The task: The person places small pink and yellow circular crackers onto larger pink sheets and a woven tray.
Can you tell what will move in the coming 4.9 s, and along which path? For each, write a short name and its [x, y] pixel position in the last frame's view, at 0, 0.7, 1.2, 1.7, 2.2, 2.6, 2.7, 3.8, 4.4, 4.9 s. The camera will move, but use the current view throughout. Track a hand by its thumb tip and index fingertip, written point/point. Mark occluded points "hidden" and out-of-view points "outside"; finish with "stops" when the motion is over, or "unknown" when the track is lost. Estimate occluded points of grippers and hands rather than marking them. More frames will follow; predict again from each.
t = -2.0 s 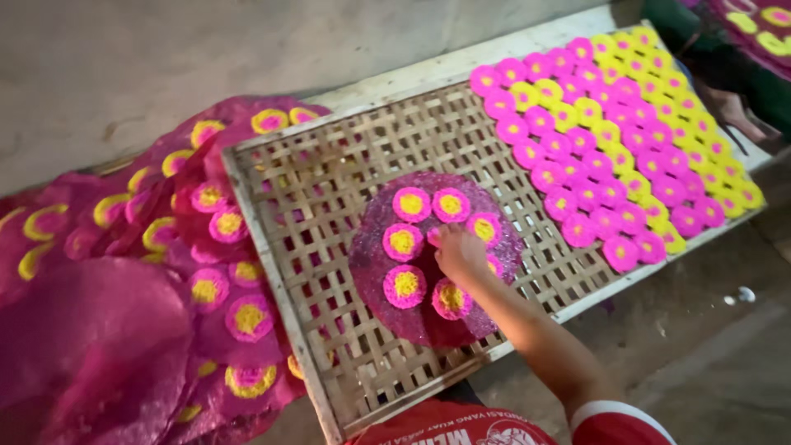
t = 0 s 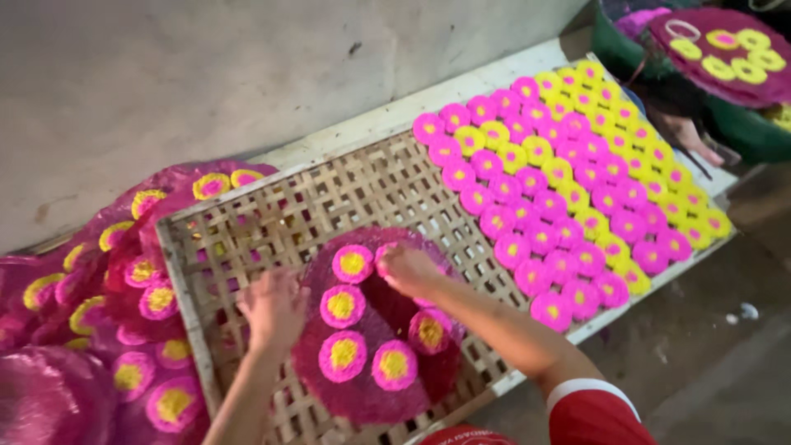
round pink plastic sheet: [377, 324] [377, 324] [377, 324] [377, 324] [379, 314] [394, 302] [394, 304] [367, 300] [355, 313] [350, 300]
pink cracker with yellow center: [391, 260] [410, 159] [397, 146] [405, 132] stops
pink cracker with yellow center: [352, 263] [358, 266] [356, 265] [399, 208] [411, 168] [418, 156] stops
pink cracker with yellow center: [342, 305] [342, 305] [342, 305] [342, 305] [342, 305] [355, 269] [358, 267] [435, 180] stops
pink cracker with yellow center: [342, 355] [342, 355] [342, 355] [342, 355] [342, 355] [342, 355] [342, 355] [378, 294] [453, 209] [453, 206]
pink cracker with yellow center: [394, 365] [394, 365] [394, 365] [394, 365] [394, 365] [394, 365] [394, 365] [394, 365] [394, 365] [420, 277]
left hand: [319, 289]/[309, 271] [351, 266]/[338, 264] [355, 263]/[337, 260] [373, 258]/[349, 255] [314, 320]/[289, 317] [328, 301]/[317, 296] [320, 303]/[309, 299] [314, 328]/[312, 317] [344, 382]/[337, 371] [334, 354]/[329, 341]
right hand: [386, 278]/[384, 268] [414, 153]/[413, 147] [404, 135]/[397, 116] [408, 197]/[401, 193] [413, 159]/[407, 141] [353, 280]/[357, 263] [367, 266]/[367, 263] [382, 282]/[380, 275] [454, 204]/[454, 188] [429, 267]/[429, 262]

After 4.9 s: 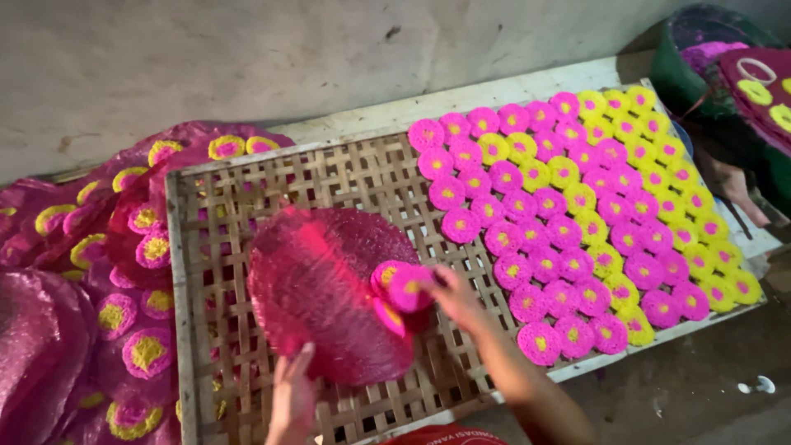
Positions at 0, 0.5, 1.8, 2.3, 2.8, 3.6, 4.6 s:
round pink plastic sheet: [336, 297] [326, 288] [323, 292] [318, 273] [334, 295] [63, 354] [47, 318]
pink cracker with yellow center: [410, 288] [475, 250] [484, 246] stops
pink cracker with yellow center: [389, 318] [389, 318] [488, 287] [497, 277] stops
pink cracker with yellow center: [388, 277] [388, 277] [388, 277] [406, 304] [490, 332] [518, 301] [518, 301]
left hand: [306, 351]/[306, 335] [332, 366]/[324, 352] [336, 365]/[337, 354] [347, 356]/[351, 333] [280, 341]/[273, 326] outside outside
right hand: [418, 282]/[420, 276] [484, 246]/[490, 231] [499, 284]/[507, 270] [409, 313]/[408, 313] [502, 331]/[507, 324] [374, 309]/[377, 294] outside

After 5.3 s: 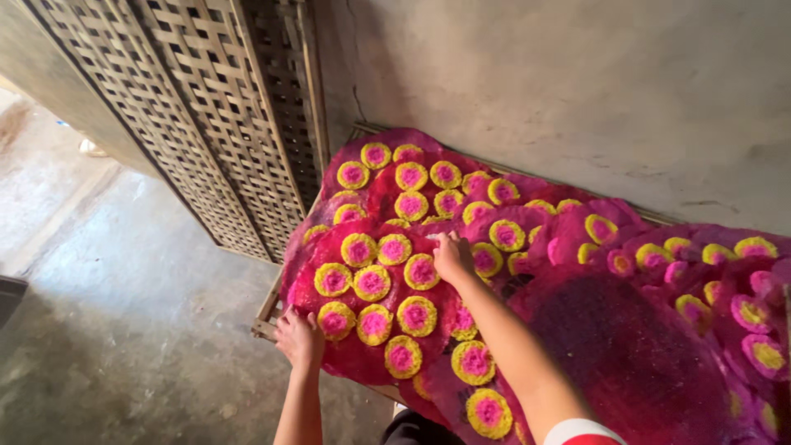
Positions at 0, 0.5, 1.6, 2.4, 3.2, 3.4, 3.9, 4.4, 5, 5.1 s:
round pink plastic sheet: [371, 303] [403, 299] outside outside stops
yellow cracker with pink center: [421, 271] [461, 302] outside outside outside stops
yellow cracker with pink center: [393, 248] [439, 256] outside outside outside outside outside outside outside outside
yellow cracker with pink center: [358, 250] [406, 237] outside outside outside outside outside outside outside outside
yellow cracker with pink center: [332, 279] [369, 256] outside stops
yellow cracker with pink center: [372, 283] [404, 284] outside stops
yellow cracker with pink center: [335, 320] [362, 308] outside stops
yellow cracker with pink center: [417, 315] [430, 345] outside stops
yellow cracker with pink center: [374, 324] [392, 330] outside stops
yellow cracker with pink center: [402, 356] [405, 374] outside stops
left hand: [314, 314]/[292, 306] [341, 277]/[340, 273] outside outside outside outside outside outside outside outside
right hand: [437, 250]/[437, 240] [498, 286]/[499, 281] outside outside outside outside outside outside outside outside

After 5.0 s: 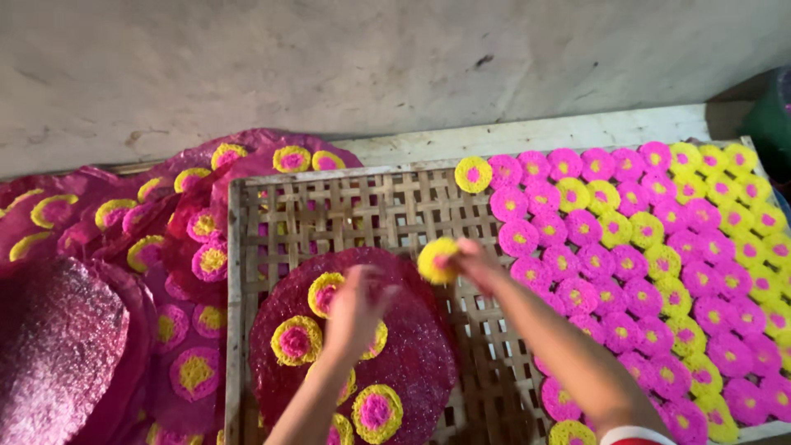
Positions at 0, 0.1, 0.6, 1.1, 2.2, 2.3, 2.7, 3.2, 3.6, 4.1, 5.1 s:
yellow cracker with pink center: [439, 261] [459, 228] [473, 203] [479, 195] stops
yellow cracker with pink center: [328, 294] [328, 294] [337, 289] [451, 248] [486, 227] stops
yellow cracker with pink center: [371, 337] [371, 337] [371, 337] [362, 330] [484, 267] [488, 264] [486, 262] [493, 261] stops
yellow cracker with pink center: [297, 340] [297, 340] [297, 340] [297, 340] [297, 340] [297, 340] [317, 319] [480, 305] [505, 302] stops
yellow cracker with pink center: [377, 412] [377, 412] [377, 412] [377, 412] [377, 412] [377, 412] [377, 412] [377, 412] [382, 398] [455, 386] [517, 335]
yellow cracker with pink center: [339, 383] [339, 383] [339, 383] [339, 383] [339, 383] [339, 383] [339, 383] [339, 383] [339, 383] [339, 383] [433, 401]
left hand: [391, 292]/[374, 273] [351, 290]/[326, 271] [334, 287]/[318, 284] [371, 317]/[353, 288] [325, 318]/[308, 307] [294, 329]/[274, 326] [315, 319]/[299, 316] [395, 404]/[392, 366] [389, 417]/[379, 387] [423, 418]/[413, 394] outside/[405, 414]
right hand: [439, 257]/[443, 247] [454, 230]/[464, 215] [475, 202]/[480, 181] [451, 246]/[455, 237] [481, 269]/[492, 254] [491, 267]/[502, 249] [471, 277]/[479, 252] [480, 313]/[485, 300] [517, 313]/[528, 290] [476, 392]/[465, 380] [451, 411]/[431, 403]

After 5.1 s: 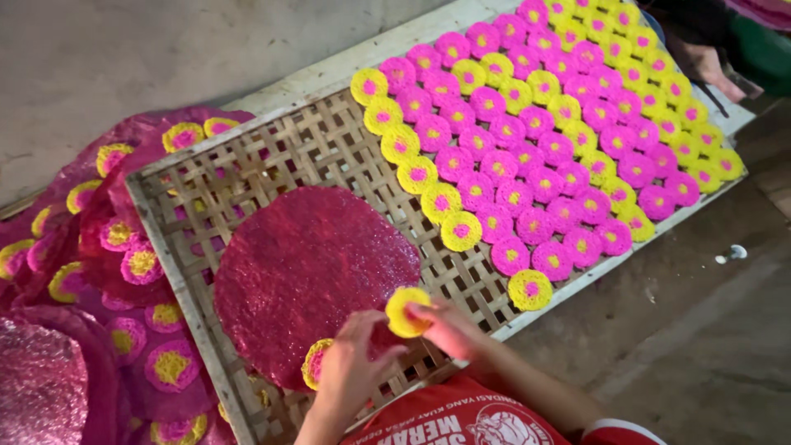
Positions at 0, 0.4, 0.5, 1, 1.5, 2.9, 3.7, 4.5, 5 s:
round pink plastic sheet: [316, 287] [316, 287] [316, 287] [316, 287] [334, 278] outside outside hidden hidden
stack of pink plastic sheets: [54, 386] [54, 386] [54, 386] [54, 386] [54, 386] [54, 386] [8, 435] [209, 308] [238, 284]
yellow cracker with pink center: [408, 311] [475, 268] [478, 269] [476, 258] stops
yellow cracker with pink center: [321, 363] [330, 373] [333, 375] [412, 352] [500, 294] hidden [453, 320] stops
left hand: [390, 343]/[372, 317] [333, 373]/[314, 349] [337, 373]/[320, 361] [404, 357]/[390, 335] [296, 339]/[256, 324] outside outside outside outside
right hand: [416, 303]/[399, 306] [478, 267]/[482, 250] [483, 267]/[487, 246] [418, 326]/[405, 334] [508, 299]/[511, 272] [223, 369]/[214, 356] [58, 370]/[87, 341] [186, 298]/[216, 267] outside

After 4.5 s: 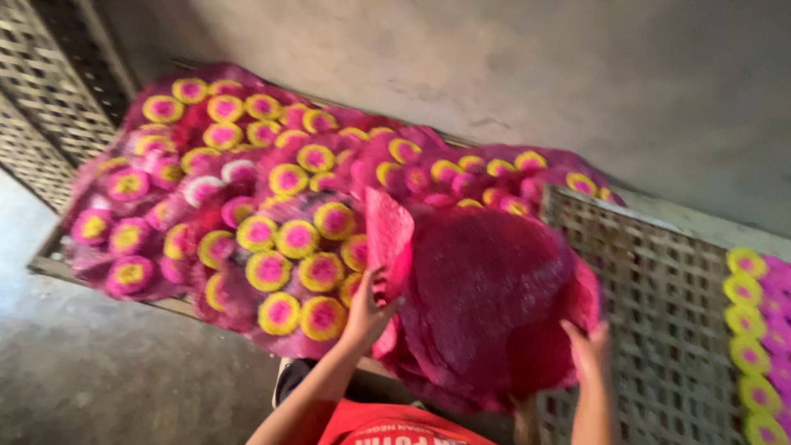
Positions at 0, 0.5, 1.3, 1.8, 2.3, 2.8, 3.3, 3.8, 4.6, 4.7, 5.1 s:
stack of pink plastic sheets: [482, 303] [491, 298] [491, 298] [491, 298] [442, 329] [452, 316] [419, 286] [416, 290] [528, 301] [586, 323] outside
left hand: [401, 301]/[384, 265] [233, 275]/[225, 246] [156, 209]/[158, 206] [201, 209]/[198, 193] [352, 242]/[354, 212] [377, 220]/[372, 197] [376, 229]/[379, 207] [373, 197]/[385, 214] [563, 340]/[653, 369] [646, 414]/outside outside
right hand: [563, 314]/[596, 312] [283, 206]/[283, 191] [215, 167]/[212, 165] [270, 195]/[274, 178] [519, 374]/[549, 401] [620, 375]/[653, 391] [563, 290]/[580, 274] [440, 349]/[456, 347] outside outside outside

